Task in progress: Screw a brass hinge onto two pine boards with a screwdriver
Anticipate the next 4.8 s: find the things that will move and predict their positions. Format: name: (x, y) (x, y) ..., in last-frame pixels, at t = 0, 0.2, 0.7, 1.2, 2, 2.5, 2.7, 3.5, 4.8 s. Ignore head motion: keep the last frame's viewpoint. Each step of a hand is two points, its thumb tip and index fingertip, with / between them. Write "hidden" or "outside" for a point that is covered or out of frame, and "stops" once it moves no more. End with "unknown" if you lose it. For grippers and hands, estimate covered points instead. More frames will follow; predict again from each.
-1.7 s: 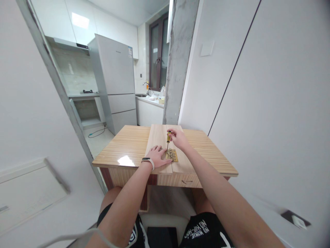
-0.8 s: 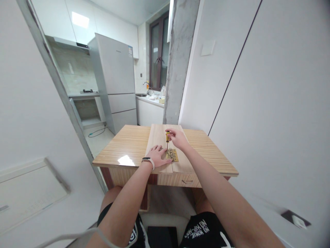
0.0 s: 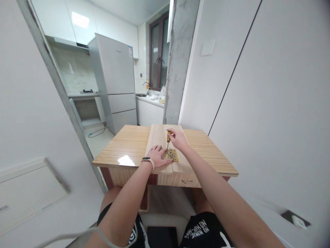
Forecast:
yellow-handled screwdriver: (169, 138) (168, 139) (168, 139) (168, 139) (170, 138) (169, 136) (173, 135) (191, 147) (190, 147)
right hand: (169, 135)/(166, 131) (169, 135)/(166, 132) (169, 134)/(168, 132) (169, 135)/(165, 132) (169, 135)/(168, 130) (170, 133)/(167, 128) (175, 130)/(173, 126) (191, 145)/(190, 139) (190, 147)/(188, 140)

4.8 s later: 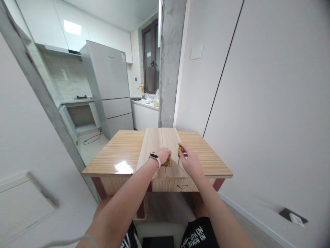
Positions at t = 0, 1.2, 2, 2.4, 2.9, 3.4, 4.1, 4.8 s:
yellow-handled screwdriver: (180, 152) (172, 143) (170, 141) (169, 141) stops
left hand: (168, 156)/(170, 158) (167, 156)/(169, 151) (161, 166)/(157, 154) stops
right hand: (180, 152)/(177, 145) (173, 140)/(171, 135) (171, 138)/(169, 134) (169, 138)/(168, 135) (165, 138)/(168, 138) (169, 138)/(166, 138) (168, 140)/(166, 141) (166, 140)/(169, 142)

